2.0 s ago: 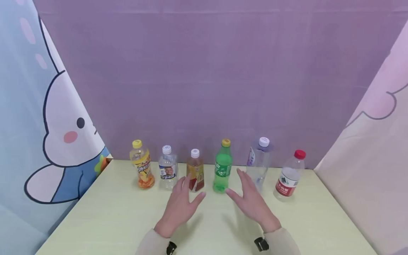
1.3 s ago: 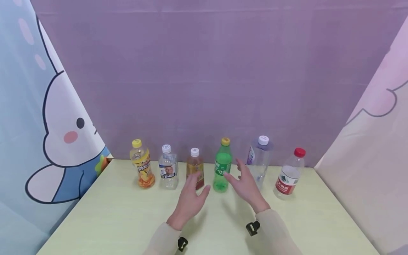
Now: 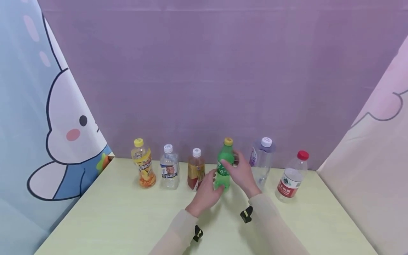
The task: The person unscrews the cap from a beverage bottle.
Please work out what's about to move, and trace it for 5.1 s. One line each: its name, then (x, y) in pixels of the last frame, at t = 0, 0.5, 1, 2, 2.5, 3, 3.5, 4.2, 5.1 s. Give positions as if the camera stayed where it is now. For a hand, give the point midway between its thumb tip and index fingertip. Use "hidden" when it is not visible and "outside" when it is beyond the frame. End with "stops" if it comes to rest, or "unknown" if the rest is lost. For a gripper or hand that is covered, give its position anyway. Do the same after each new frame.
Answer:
green Sprite bottle: (224, 167) (224, 170) (226, 173) (223, 179) (219, 180) (219, 186) (219, 189) (217, 190) (215, 189)
yellow Sprite bottle cap: (228, 142) (232, 145) (241, 149) (242, 158) (242, 163) (246, 173) (245, 179) (243, 179) (240, 180)
left hand: (219, 177) (219, 177) (221, 180) (217, 183) (211, 185) (211, 190) (210, 192) (208, 193) (205, 193)
right hand: (226, 155) (227, 159) (231, 164) (227, 172) (237, 170) (244, 174) (242, 177) (241, 181) (239, 173)

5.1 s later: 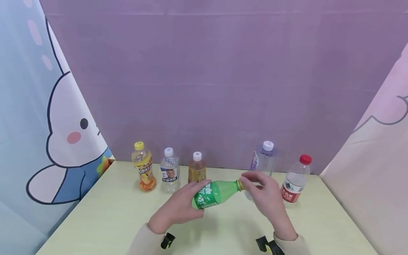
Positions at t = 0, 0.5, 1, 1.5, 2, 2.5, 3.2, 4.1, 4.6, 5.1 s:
green Sprite bottle: (215, 193) (215, 193) (215, 193) (216, 193) (216, 194) (215, 193) (216, 195) (216, 195) (215, 191) (211, 183)
left hand: (206, 197) (205, 196) (205, 195) (206, 196) (206, 196) (205, 196) (205, 197) (206, 197) (205, 194) (205, 187)

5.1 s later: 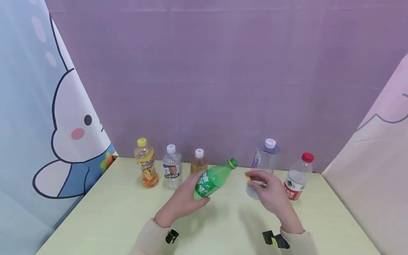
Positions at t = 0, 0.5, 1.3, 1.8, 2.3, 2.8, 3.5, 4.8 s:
green Sprite bottle: (213, 180) (212, 178) (222, 176) (227, 173) (230, 172) (231, 170) (229, 166) (230, 167)
yellow Sprite bottle cap: (249, 178) (242, 196) (241, 221) (235, 234) (232, 244) stops
left hand: (207, 184) (208, 181) (220, 176) (226, 172) (228, 173) (229, 170) (227, 168) (228, 173)
right hand: (246, 179) (239, 197) (236, 224) (232, 239) (226, 252) (231, 244) (258, 179) (265, 150)

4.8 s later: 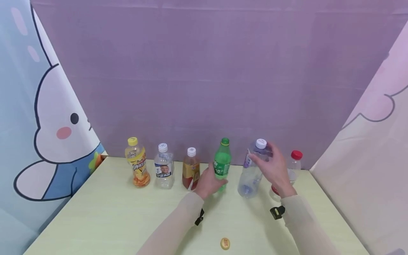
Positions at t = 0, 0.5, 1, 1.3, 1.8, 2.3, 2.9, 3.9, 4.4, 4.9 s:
clear Ganten water bottle: (253, 169) (253, 175) (249, 177) (245, 181) (238, 182) (226, 182) (221, 184) (216, 191) (216, 193) (212, 193)
white Ganten bottle cap: (261, 143) (261, 147) (262, 148) (261, 151) (263, 152) (252, 155) (248, 158) (247, 177) (248, 184) (244, 183)
left hand: (220, 171) (217, 180) (216, 187) (217, 186) (216, 187) (215, 192) (208, 194) (198, 197) (195, 197) (192, 196)
right hand: (256, 148) (256, 152) (256, 153) (255, 156) (255, 159) (245, 163) (242, 165) (247, 173) (245, 181) (242, 181)

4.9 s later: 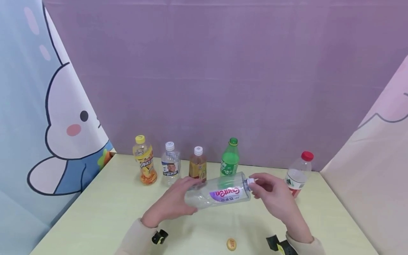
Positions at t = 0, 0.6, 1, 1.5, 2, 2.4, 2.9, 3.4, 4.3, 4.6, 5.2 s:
right hand: (249, 182) (248, 182) (251, 174) (250, 181) stops

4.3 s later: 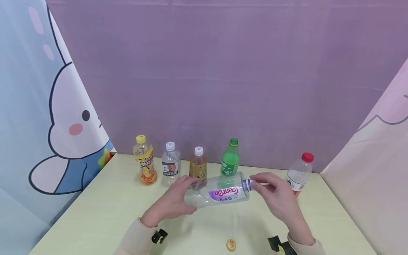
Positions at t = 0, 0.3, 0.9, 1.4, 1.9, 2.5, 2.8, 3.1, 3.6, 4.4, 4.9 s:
clear Ganten water bottle: (218, 191) (218, 190) (218, 191) (218, 191) (216, 186) (205, 173) (203, 169) (202, 165) (202, 161) (206, 164) (223, 180)
white Ganten bottle cap: (251, 184) (251, 182) (251, 184) (253, 184) (259, 176) (248, 200) (248, 209) (248, 227) (246, 240) (248, 243) (248, 243)
left hand: (197, 194) (197, 194) (197, 194) (198, 194) (195, 191) (193, 184) (193, 183) (194, 182) (195, 180) (200, 182) (214, 192)
right hand: (250, 181) (250, 181) (250, 181) (249, 183) (256, 177) (244, 199) (243, 213) (244, 230) (242, 245) (234, 214) (233, 184)

